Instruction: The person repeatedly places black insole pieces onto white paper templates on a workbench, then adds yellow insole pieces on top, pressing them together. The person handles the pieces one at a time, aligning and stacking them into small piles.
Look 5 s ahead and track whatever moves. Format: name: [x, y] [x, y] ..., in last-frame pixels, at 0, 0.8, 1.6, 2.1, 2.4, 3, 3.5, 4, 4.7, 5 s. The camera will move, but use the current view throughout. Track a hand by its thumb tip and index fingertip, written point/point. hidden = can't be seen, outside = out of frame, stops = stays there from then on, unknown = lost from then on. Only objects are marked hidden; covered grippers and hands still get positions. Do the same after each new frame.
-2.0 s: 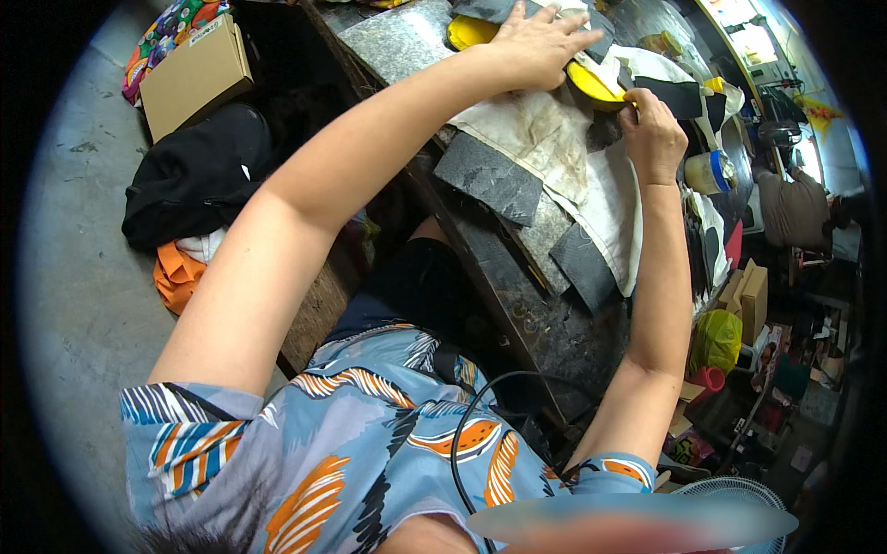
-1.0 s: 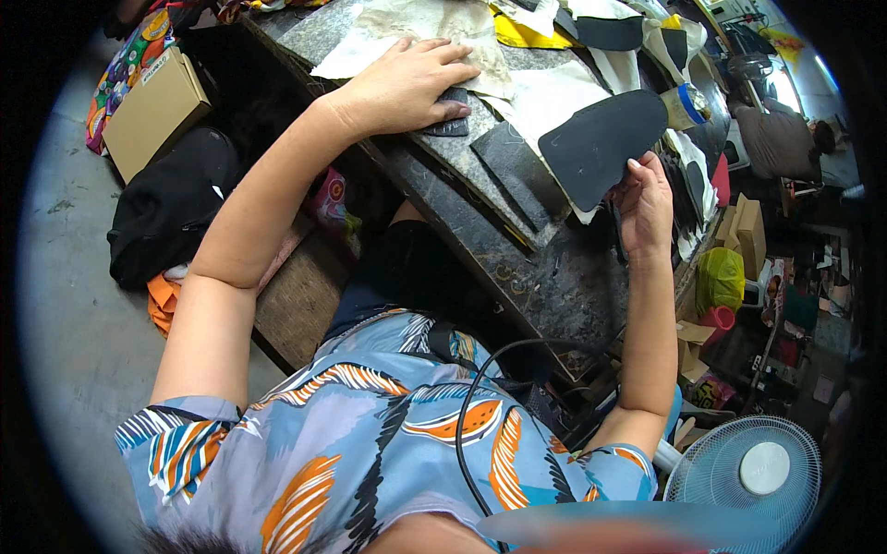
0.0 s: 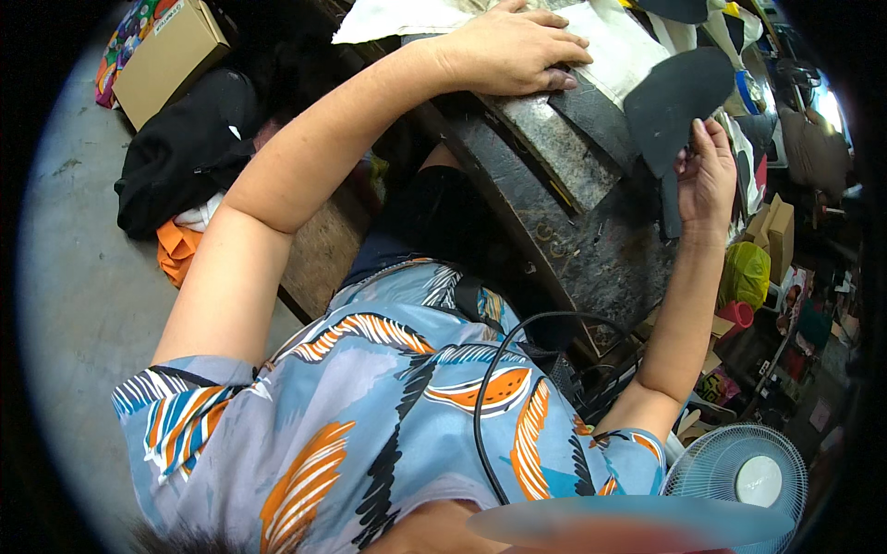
black insole with yellow underside: [675, 104] [634, 100] [636, 100] [629, 102] [630, 101] [625, 103] [616, 88] [615, 102] [616, 100] [639, 101]
white fabric piece with dark strip: [611, 58] [611, 58] [611, 58] [611, 58] [611, 58] [611, 58] [611, 58] [611, 58] [611, 58] [624, 38]
left hand: [562, 89]/[580, 58] [546, 97]/[577, 55] [546, 99]/[579, 55] [549, 98]/[578, 55] [575, 102]/[579, 53] [571, 101]/[588, 45] [566, 110]/[596, 71] [552, 37]/outside [575, 51]/[615, 33] [569, 56]/[605, 49]
right hand: [699, 119]/[697, 114] [660, 105]/[657, 102] [660, 105]/[658, 101] [657, 106]/[657, 103] [657, 107]/[657, 103] [649, 110]/[654, 117] [591, 144]/[607, 95] [669, 122]/[668, 101] [651, 75]/[664, 71] [693, 89]/[697, 79]

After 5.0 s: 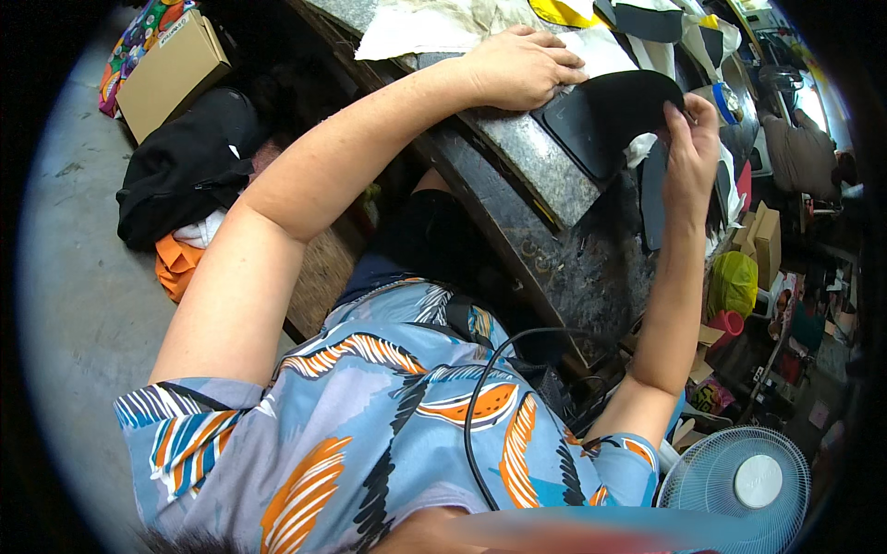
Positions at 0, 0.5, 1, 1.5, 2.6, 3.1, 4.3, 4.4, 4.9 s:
black insole with yellow underside: [614, 118] [654, 262] [625, 111] [626, 118] [625, 125] [626, 124] [614, 133] [616, 133] [603, 127]
white fabric piece with dark strip: [596, 58] [608, 113] [603, 69] stops
left hand: [549, 79]/[583, 70] [552, 81]/[583, 71] [562, 80]/[571, 61] [562, 75]/[582, 50] [574, 74]/[582, 36] [584, 114]/[599, 38] [570, 130]/[607, 111] [573, 129]/[605, 110] [583, 95]/[597, 63]
right hand: [665, 102]/[670, 92] [691, 237]/[702, 210] [652, 96]/[649, 85] [648, 100]/[645, 90] [650, 107]/[646, 96] [652, 106]/[649, 95] [644, 123]/[679, 107] [654, 131]/[685, 109] [566, 205]/[578, 146]

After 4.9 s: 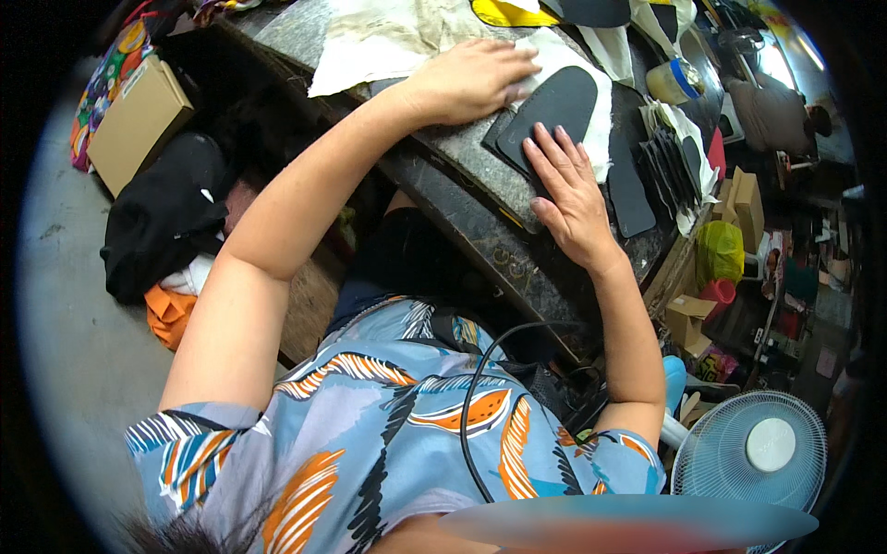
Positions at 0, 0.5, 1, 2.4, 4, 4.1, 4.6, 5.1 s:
black insole with yellow underside: [550, 118] [532, 128] [531, 122] [556, 106] [538, 127] [539, 127] [531, 133] [523, 128]
left hand: [525, 90]/[537, 57] [504, 69]/[526, 52] [492, 90]/[518, 57] [500, 90]/[511, 68] [509, 132]/[515, 55] [506, 135]/[517, 52] [501, 140]/[524, 94] [511, 119]/[523, 68]
right hand: [523, 200]/[526, 140] [532, 191]/[524, 159] [553, 110]/[566, 84] [582, 90]/[588, 73] [560, 105]/[568, 98] [561, 104]/[568, 101] [554, 112]/[579, 104] [547, 180]/[549, 149]

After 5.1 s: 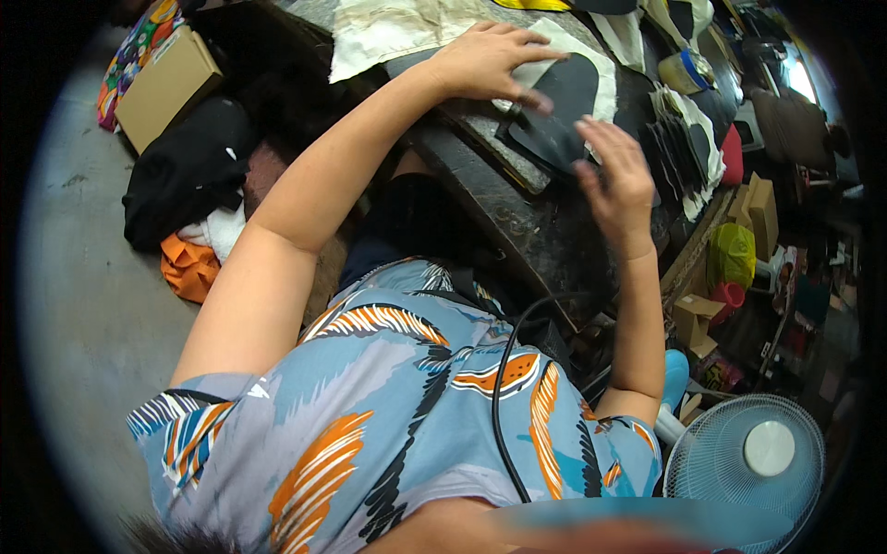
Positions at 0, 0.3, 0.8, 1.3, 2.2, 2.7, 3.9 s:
black insole with yellow underside: [557, 111] [557, 104] [550, 104] [549, 93] [564, 87] stops
white fabric piece with dark strip: [552, 58] [552, 58] [552, 58] [559, 43] [560, 30] [585, 50] [585, 50]
glue jar with blue lid: [685, 72] [685, 72] [685, 72] [685, 72] [677, 64] [672, 123] [611, 139]
left hand: [547, 100]/[559, 53] [526, 25]/[519, 1] [534, 111]/[555, 79] [528, 97]/[543, 56] [567, 113]/[569, 79] [575, 59]/[572, 19] [668, 129]/[642, 88]
right hand: [580, 162]/[585, 131] [551, 168]/[542, 135] [544, 172]/[535, 139] [565, 157]/[562, 121] [666, 52]/[708, 59] [674, 133]/[724, 102] [590, 180]/[624, 149]

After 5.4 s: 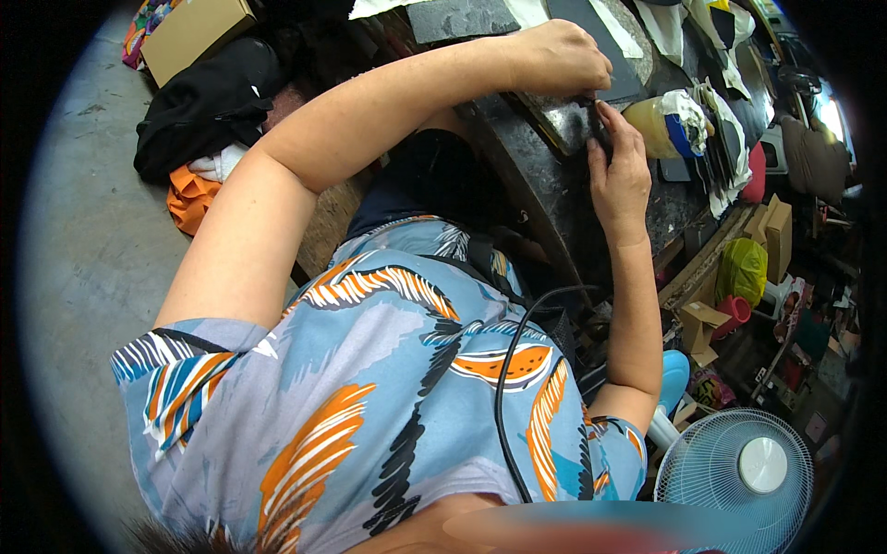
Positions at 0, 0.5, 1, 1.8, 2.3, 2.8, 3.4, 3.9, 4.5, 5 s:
black insole with yellow underside: [599, 44] [601, 42] [616, 57] [613, 55] [619, 65] [617, 68] [824, 184] [736, 122] hidden hidden
white fabric piece with dark strip: [610, 28] [607, 24] [617, 34] [547, 3] [562, 15] [581, 11] [782, 121] [735, 112] hidden hidden
stained white fabric piece with gray strip: [437, 10] [437, 10] [437, 10] [437, 10] [437, 10] [437, 10] [437, 10] [437, 10] outside outside
glue jar with blue lid: [665, 126] [665, 126] [665, 126] [663, 128] [694, 65] stops
left hand: [586, 83]/[590, 78] [593, 86]/[596, 81] [592, 91]/[598, 82] [541, 86]/[585, 98] [537, 94]/[571, 104] [564, 73]/[590, 52] [556, 58]/[556, 33] [566, 68]/[558, 38] [530, 35]/outside [530, 34]/outside
right hand: [593, 139]/[604, 105] [579, 125]/[596, 102] [555, 125]/[597, 107] [655, 142]/[686, 118] [688, 63]/[721, 59] [594, 115]/[639, 56] unknown

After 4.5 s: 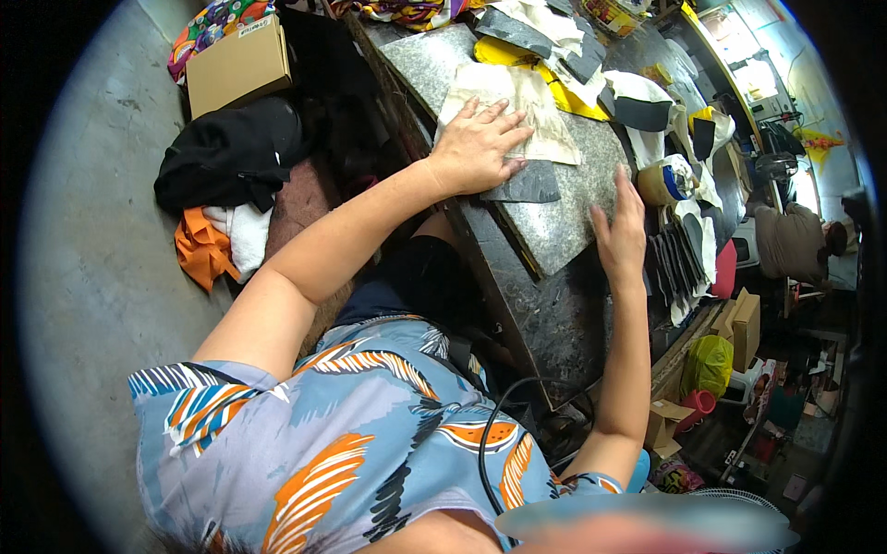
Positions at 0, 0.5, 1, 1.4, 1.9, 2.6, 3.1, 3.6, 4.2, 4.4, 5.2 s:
stained white fabric piece with gray strip: [510, 122] [505, 121] [508, 115] [514, 119] [522, 143] [563, 174] [547, 148] [543, 149] [545, 144] [549, 144] [553, 152]
black insole with yellow underside: [577, 98] [577, 98] [568, 89] [595, 135] [634, 208] [647, 192] [571, 195] [568, 196] stops
left hand: [521, 159]/[531, 122] [521, 157]/[522, 116] [521, 157]/[523, 114] [520, 154]/[525, 113] [529, 177]/[540, 140] [535, 176]/[544, 156] [523, 185]/[540, 161] [521, 185]/[541, 162] [524, 188]/[539, 162] [525, 188]/[541, 161] [542, 204]/[549, 152]
right hand: [595, 209]/[622, 168] [574, 134]/[584, 114] [552, 95]/[580, 84] [602, 161]/[600, 148] [661, 225]/[666, 212] [671, 202]/[676, 191] [603, 172]/[610, 152] [596, 175]/[601, 154] [598, 176]/[608, 154] stops

